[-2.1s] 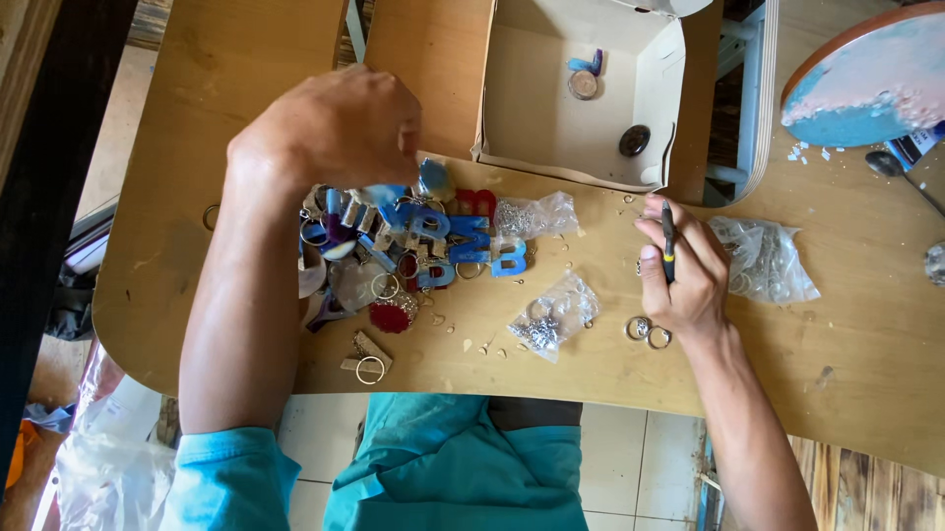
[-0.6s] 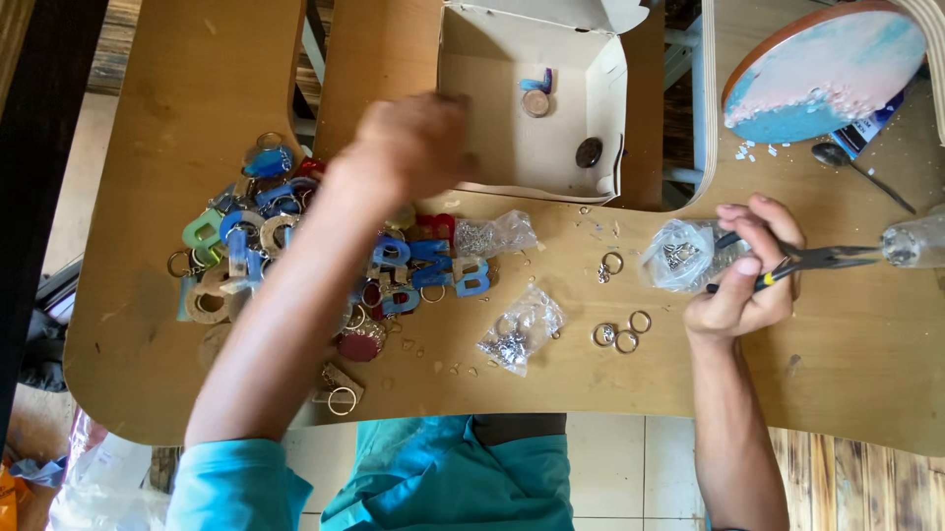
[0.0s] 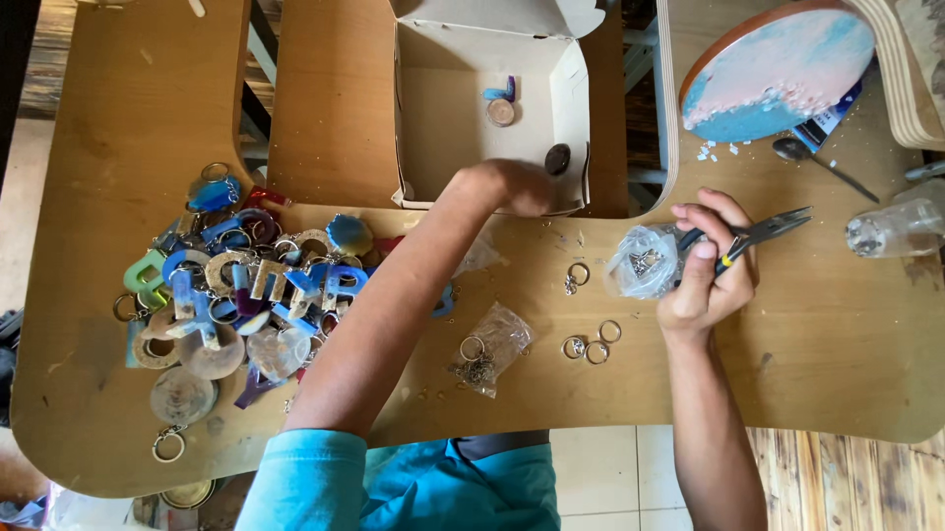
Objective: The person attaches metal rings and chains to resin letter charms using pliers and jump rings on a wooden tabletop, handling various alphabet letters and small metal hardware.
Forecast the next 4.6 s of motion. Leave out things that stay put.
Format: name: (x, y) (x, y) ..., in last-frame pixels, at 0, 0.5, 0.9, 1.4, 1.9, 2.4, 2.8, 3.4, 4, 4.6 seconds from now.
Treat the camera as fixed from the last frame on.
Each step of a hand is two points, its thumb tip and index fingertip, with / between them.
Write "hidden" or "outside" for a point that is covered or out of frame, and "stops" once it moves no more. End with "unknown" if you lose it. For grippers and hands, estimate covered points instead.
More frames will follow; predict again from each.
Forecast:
black and yellow pliers: (746, 239) (739, 235) (734, 232) (730, 233) (721, 229) (717, 228) (714, 225) (620, 252) (596, 230) (570, 219)
round blue and beige resin charm: (501, 112) hidden hidden hidden hidden hidden hidden (496, 254) (484, 258) (529, 341)
purple and teal resin letter L: (509, 89) (509, 89) (508, 98) (507, 110) (505, 122) hidden hidden hidden hidden hidden
left hand: (546, 204)/(537, 200) (494, 146)/(520, 117) (485, 144)/(509, 128) (494, 124)/(508, 138) (466, 145)/(496, 124) (478, 187)/(478, 190) (498, 184)/(491, 188) (517, 291)/(538, 249) (494, 269)/(497, 233) (528, 352)/(547, 342)
right hand: (710, 243)/(690, 211) (705, 240)/(681, 209) (700, 238)/(675, 209) (699, 240)/(674, 211) (691, 237)/(669, 210) (685, 236)/(664, 209) (683, 233)/(661, 207) (593, 261)/(583, 234) (567, 230)/(562, 222) (554, 242)/(550, 216)

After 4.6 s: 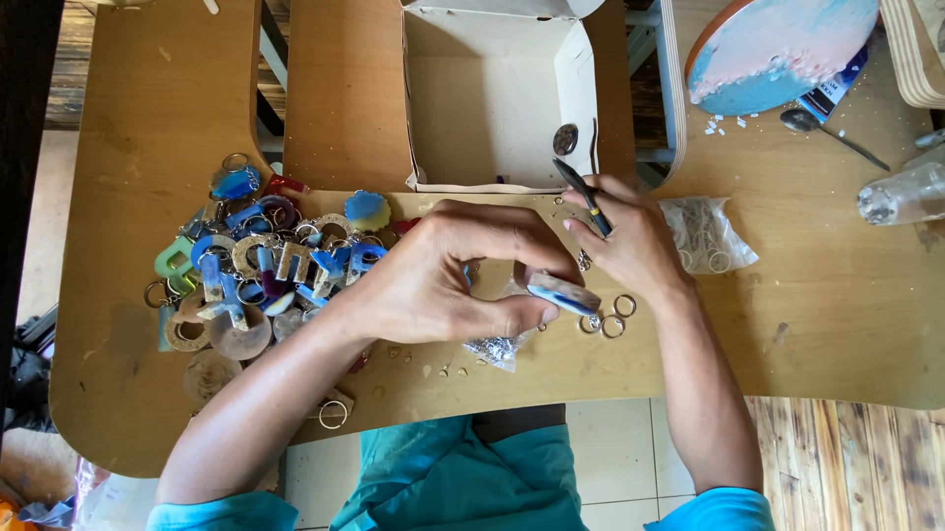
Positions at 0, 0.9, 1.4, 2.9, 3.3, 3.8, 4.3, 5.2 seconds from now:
black and yellow pliers: (585, 198) (587, 199) (587, 199) (544, 240) (558, 262) (560, 252) stops
round blue and beige resin charm: (563, 294) (574, 313) (560, 281) hidden (465, 214) (458, 207) (450, 200) (471, 238)
left hand: (563, 303)/(580, 292) (565, 322)/(589, 295) (539, 292)/(579, 245) (467, 228)/(458, 217) (481, 227)/(484, 220) (478, 229)/(475, 226) (468, 207)/(465, 207) (450, 265)/(442, 256)
right hand: (570, 220)/(565, 194) (566, 217)/(561, 192) (565, 226)/(561, 194) (548, 247)/(566, 245) (527, 244)/(512, 230) (478, 299)/(473, 298) (473, 304)/(466, 305) (490, 289)/(495, 297)

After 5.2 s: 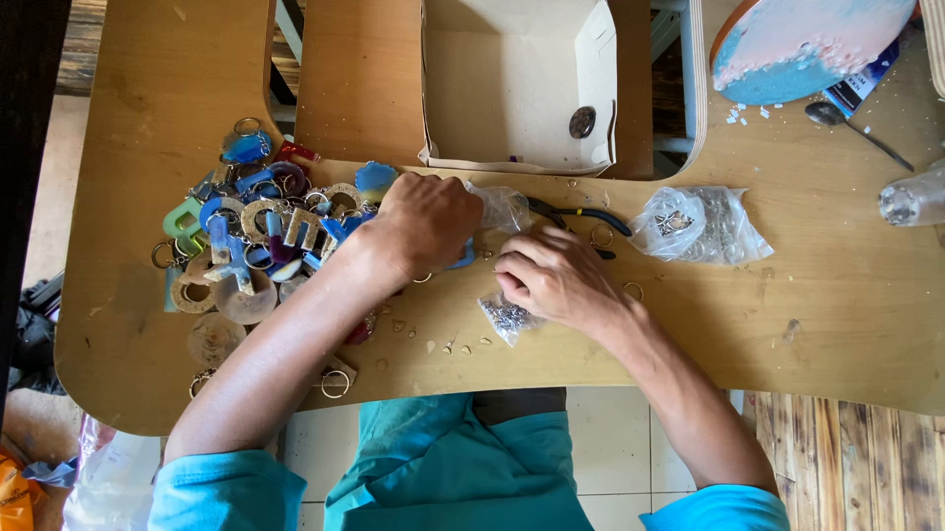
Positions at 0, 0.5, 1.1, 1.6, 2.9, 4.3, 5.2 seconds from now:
round blue and beige resin charm: (482, 212) (493, 235) (510, 220) (483, 200) (448, 175) stops
small clear bag of eye screws: (501, 208) (516, 204) (513, 207) (510, 210) (481, 188) stops
left hand: (459, 242)/(451, 232) (503, 252)/(496, 253) (533, 232)/(528, 228) (502, 209)/(510, 194) (459, 180)/(459, 180) (456, 178)/(454, 180) (451, 179)/(451, 179)
right hand: (499, 267)/(504, 276) (511, 259)/(519, 265) (536, 234)/(540, 224) (530, 234)/(524, 229) (503, 226)/(501, 229) (519, 223)/(508, 223) (500, 217)/(506, 221)

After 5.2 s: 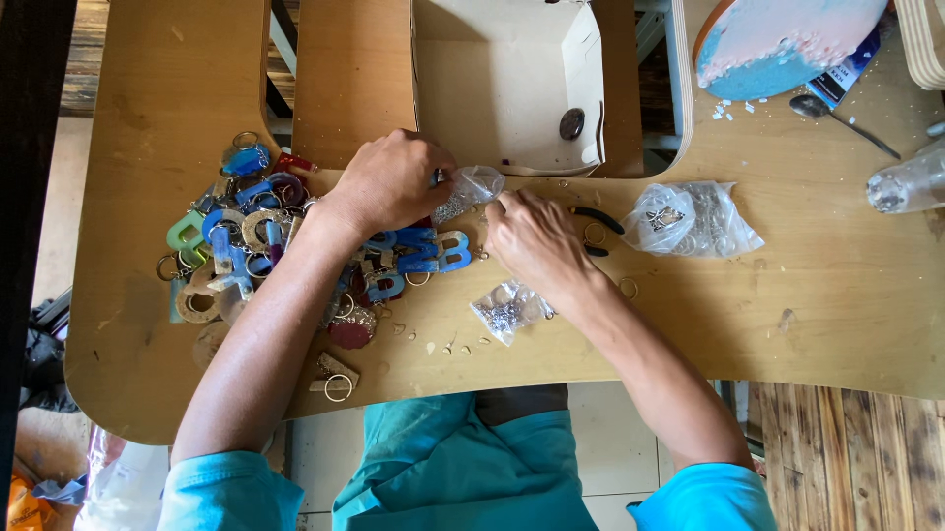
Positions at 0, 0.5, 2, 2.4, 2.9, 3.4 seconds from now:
white cardboard box: (506, 84) (506, 84) (520, 54) (555, 66) (544, 67) (504, 79)
purple and teal resin letter L: hidden hidden (500, 118) (511, 129) (513, 138) hidden
small light blue resin letter: hidden hidden (424, 96) (438, 93) (438, 113) hidden
dark round resin charm: (571, 124) (571, 124) (561, 112) (574, 135) (577, 138) (544, 159)
small clear bag of eye screws: (470, 190) (445, 161) (458, 172) stops
left hand: (446, 184)/(447, 184) (424, 167)/(442, 134) (400, 82)/(397, 104) (413, 78)/(408, 104) (413, 93)/(407, 119) (416, 132)/(403, 133)
right hand: (496, 219)/(501, 223) (517, 216)/(516, 230) (512, 231)/(505, 234) (513, 230)/(507, 233) (510, 229)/(501, 226) (500, 215)/(485, 206)

